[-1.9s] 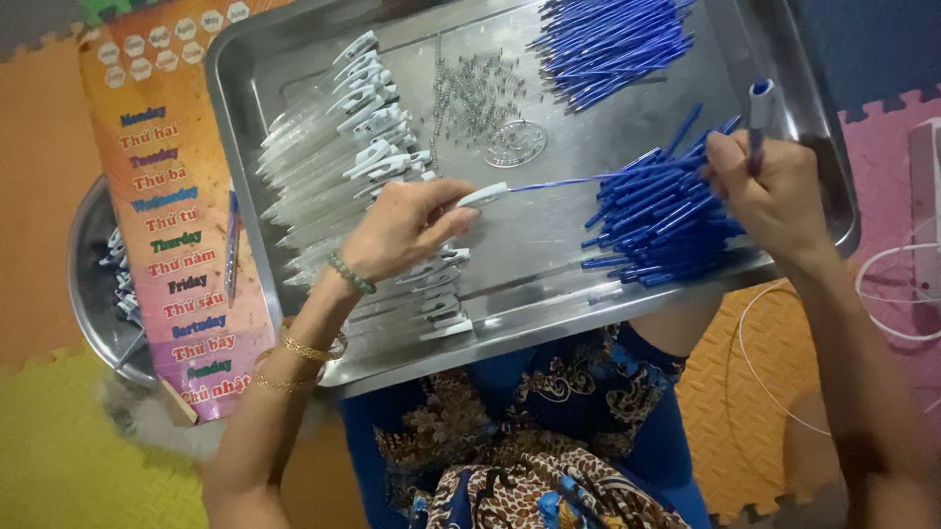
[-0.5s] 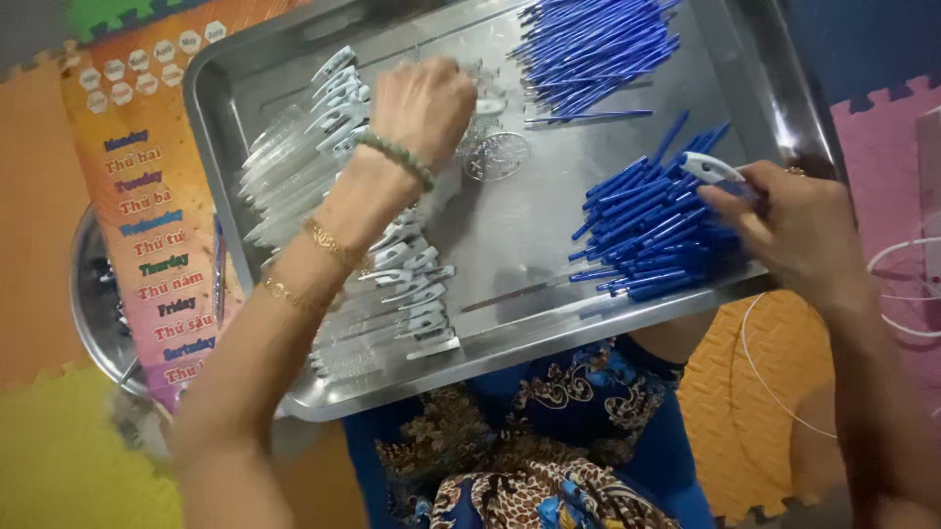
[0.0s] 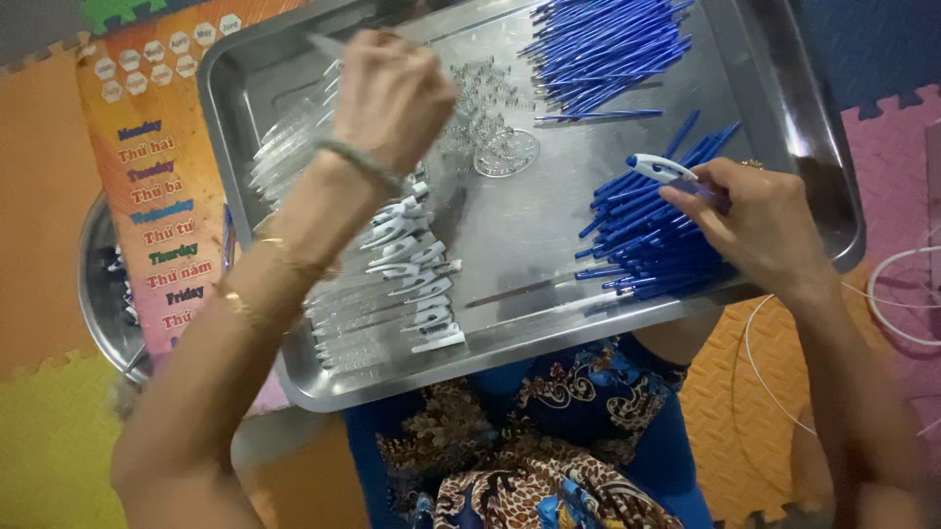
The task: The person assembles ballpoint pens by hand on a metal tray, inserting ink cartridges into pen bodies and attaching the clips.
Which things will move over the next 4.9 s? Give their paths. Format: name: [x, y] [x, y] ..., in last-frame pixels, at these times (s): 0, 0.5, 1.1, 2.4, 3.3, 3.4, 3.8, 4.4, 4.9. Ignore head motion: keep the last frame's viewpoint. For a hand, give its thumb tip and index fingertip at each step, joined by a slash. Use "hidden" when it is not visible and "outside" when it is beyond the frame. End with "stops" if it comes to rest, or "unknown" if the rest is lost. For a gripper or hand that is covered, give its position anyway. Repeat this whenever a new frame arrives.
clear pen with white clip and blue button: [682, 179] [670, 186] [655, 185] [547, 282] [561, 287] [563, 308] [569, 293] [556, 339] [608, 190]
clear pen barrel with white clip: [335, 49] [316, 84] [305, 96] [305, 96] [305, 96] [305, 96] [305, 96] [305, 96] hidden
clear pen with white clip: [228, 242] [220, 245] [211, 248] [418, 286] [435, 297] [440, 298] [450, 305] [455, 297] [441, 279]
blue pen plunger: hidden hidden hidden [417, 216] [434, 221] [440, 216] [455, 214] [459, 212] [497, 212]
left hand: [432, 83]/[400, 101] [338, 89]/[328, 57] [222, 244]/[222, 227] [432, 298]/[445, 257] [452, 302]/[456, 254] [456, 304]/[462, 258] [464, 304]/[478, 262] [469, 296]/[481, 251] [460, 283]/[480, 235]
right hand: [672, 198]/[690, 190] [656, 204]/[677, 201] [633, 203]/[675, 215] [446, 286]/[460, 278] [448, 283]/[465, 279] [457, 288]/[470, 287] [461, 281]/[474, 275] [466, 298]/[476, 301] [530, 199]/[510, 194]

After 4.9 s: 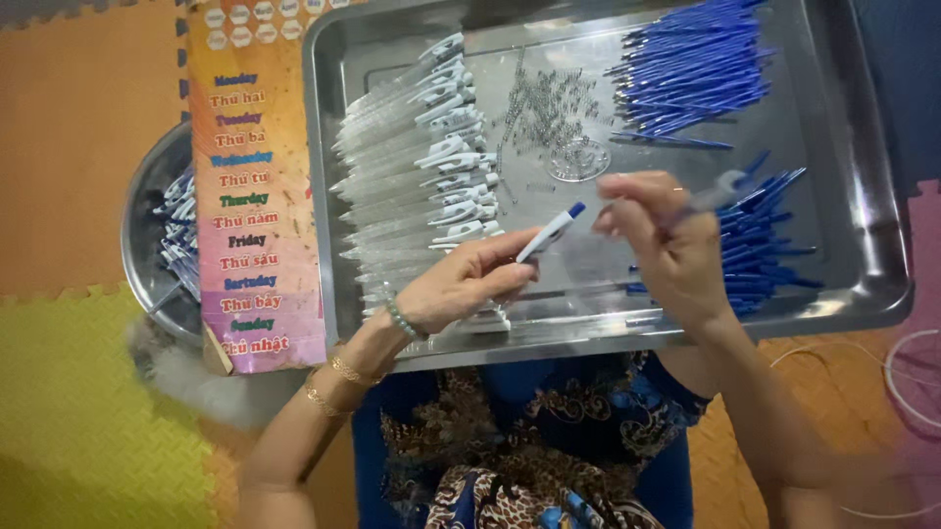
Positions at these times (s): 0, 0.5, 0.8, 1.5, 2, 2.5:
clear pen with white clip and blue button: [698, 203] [680, 159] [658, 167] [752, 192] [634, 157] [685, 147]
clear pen with white clip: [518, 262] [529, 235] [535, 233] [527, 216] [578, 190] [530, 150]
blue pen plunger: [576, 210] [597, 196] [600, 199] hidden hidden hidden
left hand: [529, 271]/[552, 230] [537, 236]/[561, 208] [549, 232]/[567, 204] [540, 221]/[558, 198] [568, 200]/[575, 174] [527, 140]/[525, 138]
right hand: [618, 200]/[598, 194] [616, 169]/[599, 196] [619, 169]/[614, 211] [738, 202]/[765, 248] [592, 169]/[561, 182] [628, 172]/[610, 167]

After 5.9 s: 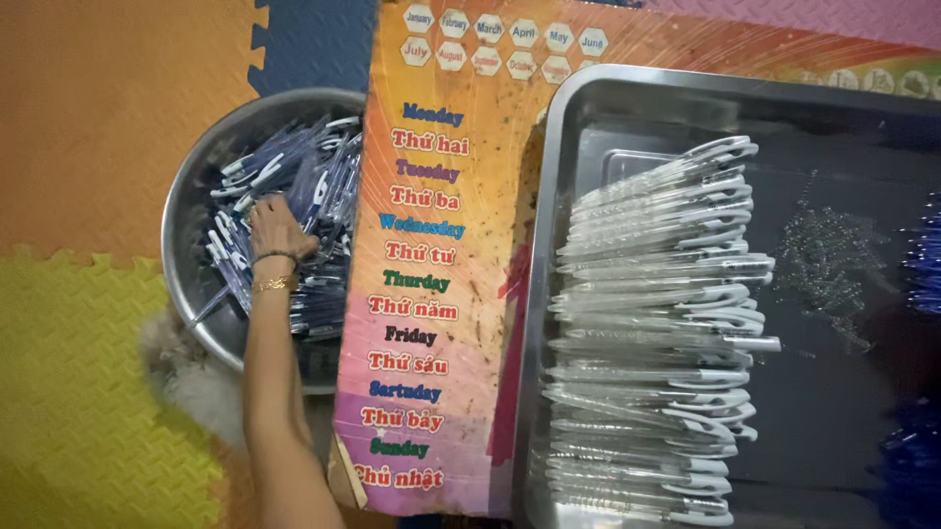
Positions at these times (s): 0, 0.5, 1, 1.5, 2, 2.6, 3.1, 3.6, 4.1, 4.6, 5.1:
bunch of blue and white pens: [306, 191] [290, 157] [472, 184] [503, 271] [505, 271] [514, 303] stops
clear pen with white clip: hidden hidden hidden hidden hidden [491, 240] [834, 516] [824, 496] outside outside outside
blue pen plunger with ink cartridge: hidden hidden hidden hidden hidden hidden hidden [821, 414] [844, 488] [841, 496] [830, 486]
left hand: [298, 225]/[280, 207] [323, 214]/[291, 193] [449, 266]/[435, 183] [527, 284]/[478, 251] [498, 256]/[465, 275] [474, 266]/[479, 275] [765, 486]/[799, 479] [839, 517]/[830, 433] outside/[851, 500] outside/[849, 517] outside/[832, 516]

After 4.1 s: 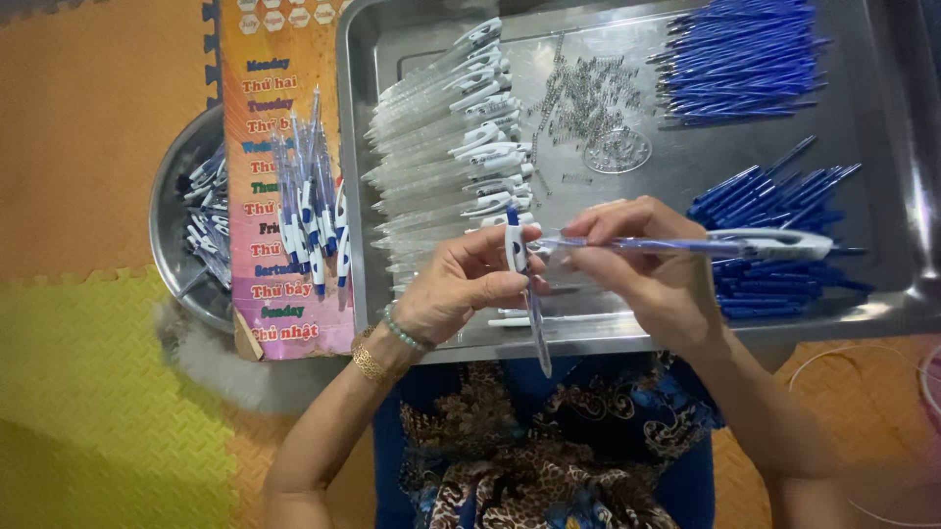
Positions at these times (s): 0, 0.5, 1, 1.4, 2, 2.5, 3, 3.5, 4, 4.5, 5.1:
clear pen with white clip and blue button: [684, 245] [684, 264] [677, 278] [671, 282] [668, 284] [667, 340] [673, 368] [689, 355] [685, 356] [685, 366] [651, 462]
clear pen with white clip: [526, 291] [528, 293] [523, 300] [521, 298] [523, 293] [535, 297] [543, 313] [546, 332] [544, 339] [545, 341] [550, 357]
blue pen plunger with ink cartridge: [512, 216] [519, 225] [524, 226] [527, 223] [530, 223] [539, 218] [553, 233] [558, 256] [555, 268] [559, 276] [565, 286]
left hand: [527, 282]/[537, 229] [526, 290]/[543, 243] [526, 302]/[545, 252] [529, 312]/[541, 251] [542, 313]/[543, 256] [555, 314]/[549, 259] [567, 326]/[561, 271] [563, 347]/[566, 295] [561, 357]/[563, 301] [563, 363]/[563, 306] [574, 372]/[569, 321]
right hand: [586, 253]/[591, 250] [561, 261]/[581, 258] [562, 267]/[584, 266] [560, 274]/[578, 270] [551, 279]/[570, 273] [559, 299]/[578, 301] [570, 321]/[584, 325] [580, 327]/[608, 330] [578, 336]/[604, 337] [576, 340]/[603, 343] [566, 385]/[576, 395]

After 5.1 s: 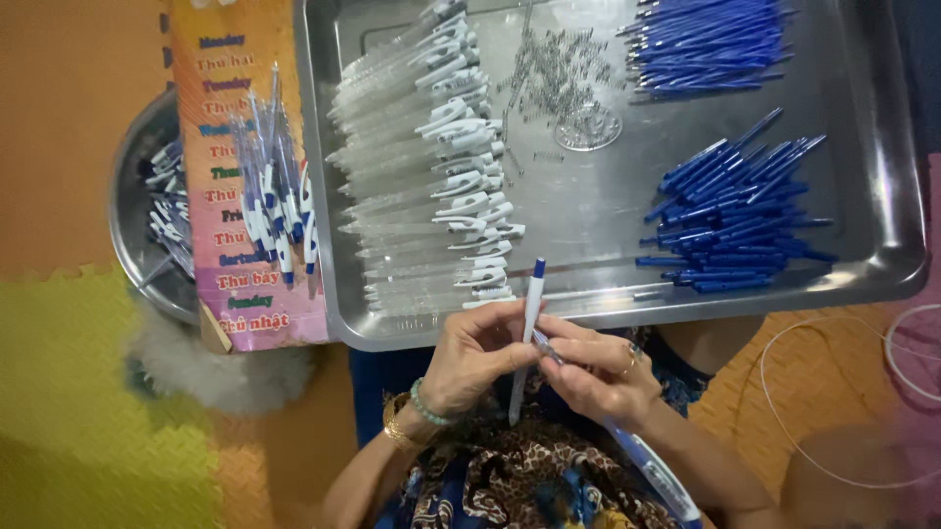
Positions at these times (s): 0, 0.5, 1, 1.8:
clear pen with white clip and blue button: [625, 438] [699, 320] [657, 274] [754, 198]
clear pen with white clip: [526, 339] [527, 334] [539, 324] [513, 319]
blue pen plunger with ink cartridge: [540, 267] [584, 288] [602, 270] [632, 239]
left hand: [550, 353]/[545, 302] [540, 348]/[565, 308] [542, 330]/[568, 335] [525, 323]/[541, 299]
right hand: [542, 366]/[550, 376] [621, 294]/[592, 273] [588, 279]/[566, 281] [675, 185]/[651, 228]

